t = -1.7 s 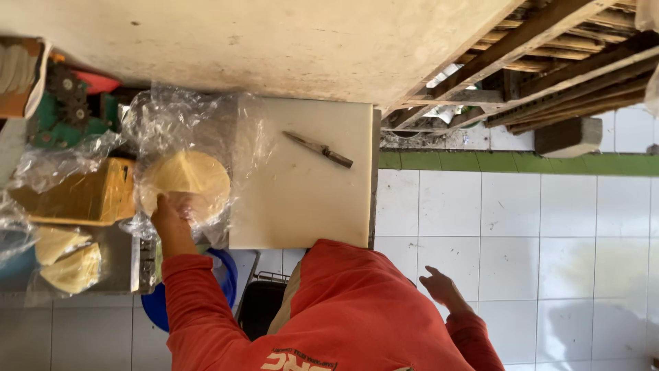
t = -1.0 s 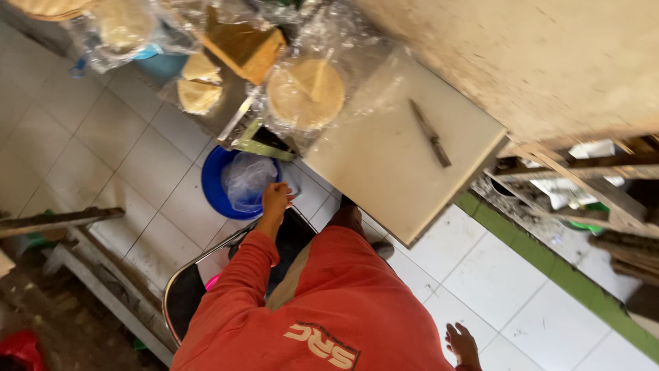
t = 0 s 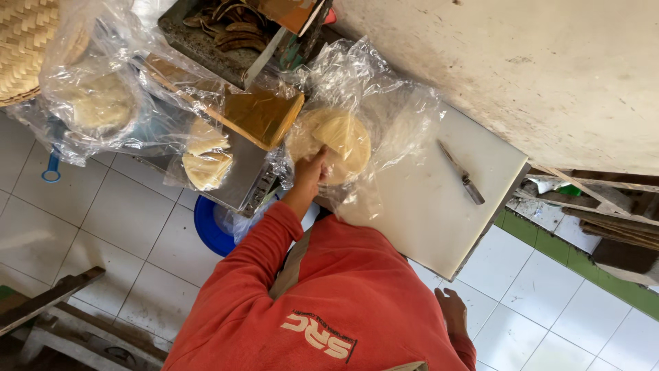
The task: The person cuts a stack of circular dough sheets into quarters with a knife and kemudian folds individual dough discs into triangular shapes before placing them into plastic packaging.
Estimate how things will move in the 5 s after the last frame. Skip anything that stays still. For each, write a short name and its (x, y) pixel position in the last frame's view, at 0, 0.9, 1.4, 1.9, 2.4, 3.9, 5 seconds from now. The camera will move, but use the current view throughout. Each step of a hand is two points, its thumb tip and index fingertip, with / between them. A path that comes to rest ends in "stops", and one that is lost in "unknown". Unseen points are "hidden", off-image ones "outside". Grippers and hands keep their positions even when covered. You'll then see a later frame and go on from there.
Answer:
stack of round dough sheets: (327, 147) (327, 147) (327, 147) (337, 146) (339, 147) (380, 180) (380, 180)
pile of triangular dough pieces: (338, 135) (362, 73) (367, 78) stops
large clear plastic wrap: (366, 129) (375, 104) (372, 116) stops
left hand: (325, 148)/(323, 161) (359, 92)/(358, 86) (326, 161)/(304, 138) (318, 148)/(301, 141) (330, 151)/(321, 142) (401, 222)/(391, 216) (415, 233)/(418, 226)
right hand: (435, 285)/(445, 285) (432, 309)/(435, 295) (430, 283)/(439, 274) (431, 270)/(435, 272) (423, 289)/(428, 282) (419, 232)/(418, 231) (443, 209)/(445, 210)

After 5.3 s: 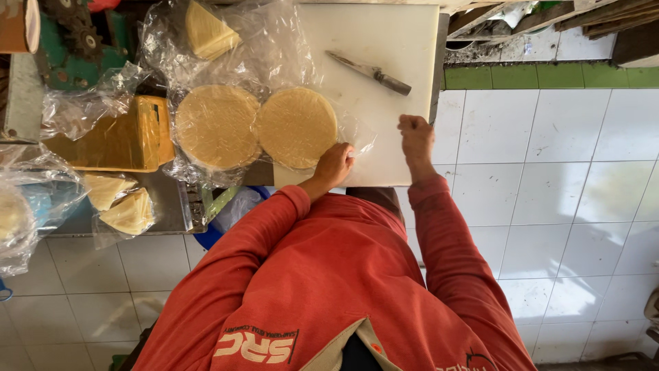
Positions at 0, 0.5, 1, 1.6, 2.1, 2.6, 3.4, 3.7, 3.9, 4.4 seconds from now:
stack of round dough sheets: (297, 128) (297, 128) (297, 128) (297, 128) (297, 128) (297, 128) (297, 128) (312, 133) (321, 137) (339, 148)
left hand: (353, 159)/(352, 150) (353, 158)/(355, 147) (355, 163)/(354, 148) (340, 171)/(340, 155) (350, 165)/(338, 152) (356, 154)/(351, 149) (355, 153)/(351, 151) (366, 167)/(364, 164) (364, 169)/(362, 163) (327, 116)/(314, 102)
right hand: (402, 118)/(402, 120) (488, 125)/(492, 125) (366, 130)/(367, 125) (378, 122)/(375, 119) (528, 165)/(551, 146) (378, 169)/(372, 161) (325, 141)/(333, 124) (299, 168)/(289, 134) (297, 157)/(288, 129) (323, 178)/(325, 137)

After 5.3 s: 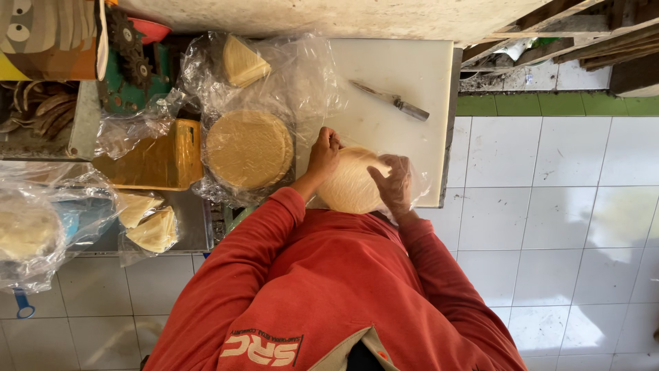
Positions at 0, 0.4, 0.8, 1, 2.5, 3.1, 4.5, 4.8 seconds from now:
stack of round dough sheets: (354, 180) (350, 179) (347, 183) (349, 179) (363, 174) (405, 173) (377, 166) (376, 180)
large clear plastic wrap: (268, 98) (268, 98) (268, 98) (268, 98) (268, 98) (253, 114) (258, 123) (258, 123)
left hand: (337, 133)/(335, 137) (335, 135)/(334, 138) (329, 138)/(328, 142) (326, 137)/(326, 140) (271, 128)/(273, 126) (223, 111)/(196, 89) (363, 145)/(362, 150) (361, 141)/(374, 148)
right hand: (368, 170)/(380, 158) (363, 172)/(379, 148) (362, 173)/(377, 161) (361, 174)/(377, 158) (391, 183)/(386, 180) (437, 182)/(428, 175) (360, 227)/(374, 163) (372, 235)/(376, 166)

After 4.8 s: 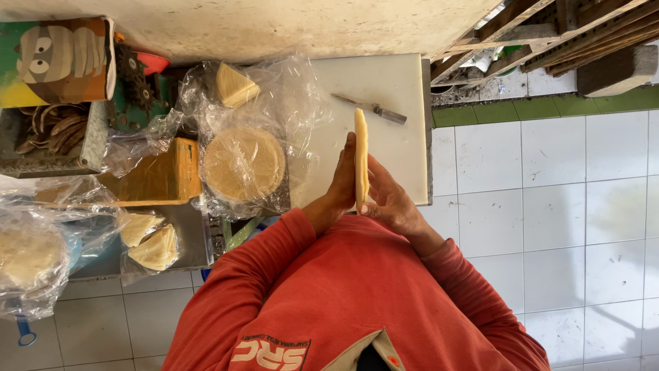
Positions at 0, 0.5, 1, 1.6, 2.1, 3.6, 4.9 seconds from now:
stack of round dough sheets: (361, 160) (369, 163) (359, 154) (373, 161) (378, 168) (375, 191) (383, 177)
left hand: (348, 137)/(362, 147) (349, 136)/(371, 149) (357, 148)/(365, 147) (346, 141)/(353, 142) (340, 152)/(343, 138) (368, 187)/(376, 173) (373, 170)/(385, 154)
right hand: (363, 210)/(362, 154) (369, 203)/(363, 164) (360, 203)/(367, 158) (386, 180)/(375, 182) (423, 183)/(399, 163) (402, 180)/(403, 166) (412, 160)/(416, 136)

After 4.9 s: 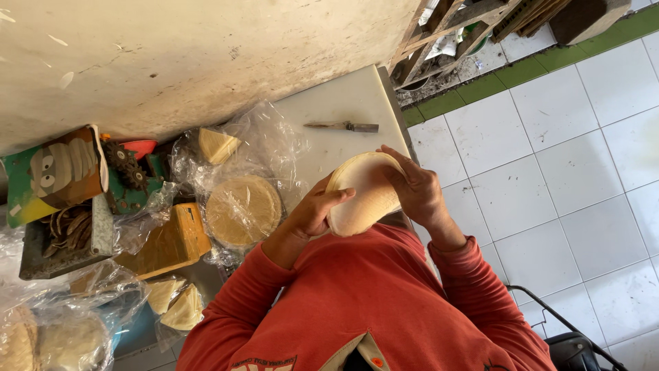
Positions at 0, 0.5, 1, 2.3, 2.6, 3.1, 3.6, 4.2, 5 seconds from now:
stack of round dough sheets: (364, 193) (358, 191) (340, 158) (330, 156) (331, 158) (336, 171) (336, 173) (324, 178) (317, 183)
left hand: (350, 189)/(363, 170) (322, 169)/(354, 168) (324, 170)/(334, 147) (321, 180)/(321, 152) (319, 183)/(320, 155) (318, 181)/(335, 174) (323, 182)/(336, 170) (297, 183)/(309, 171) (293, 191)/(302, 182)
right hand: (386, 170)/(383, 147) (378, 155)/(381, 133) (336, 191)/(344, 173) (338, 186)/(337, 178) (342, 183)/(340, 179) (344, 180)/(344, 173) (355, 164)/(352, 163) (362, 154)/(359, 157) (352, 156)/(346, 163)

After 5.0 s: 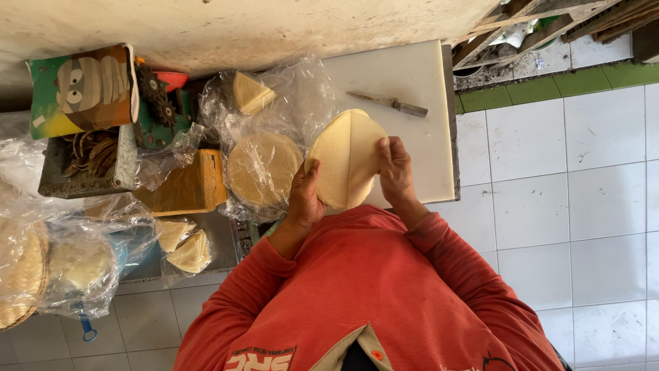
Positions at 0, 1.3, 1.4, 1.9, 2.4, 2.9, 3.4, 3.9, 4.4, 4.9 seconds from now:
stack of round dough sheets: (340, 160) (273, 165) (274, 165) (276, 164) (285, 158) (316, 154) (306, 158) (303, 160) stops
single thin round dough sheet: (366, 158) (371, 175) (378, 167) (393, 160) stops
left hand: (314, 164)/(325, 156) (240, 170)/(247, 157) (239, 170)/(246, 157) (245, 168)/(252, 156) (256, 162)/(261, 150) (289, 164)/(310, 153) (299, 174)/(305, 149) (297, 174)/(299, 148) (301, 176)/(298, 147) (293, 170)/(309, 162)
right hand: (383, 140)/(374, 146) (388, 147)/(388, 148) (397, 141)/(396, 139) (415, 140)/(420, 129) (421, 163)/(439, 133) (316, 179)/(312, 154) (306, 186)/(310, 170) (313, 176)/(311, 172) stops

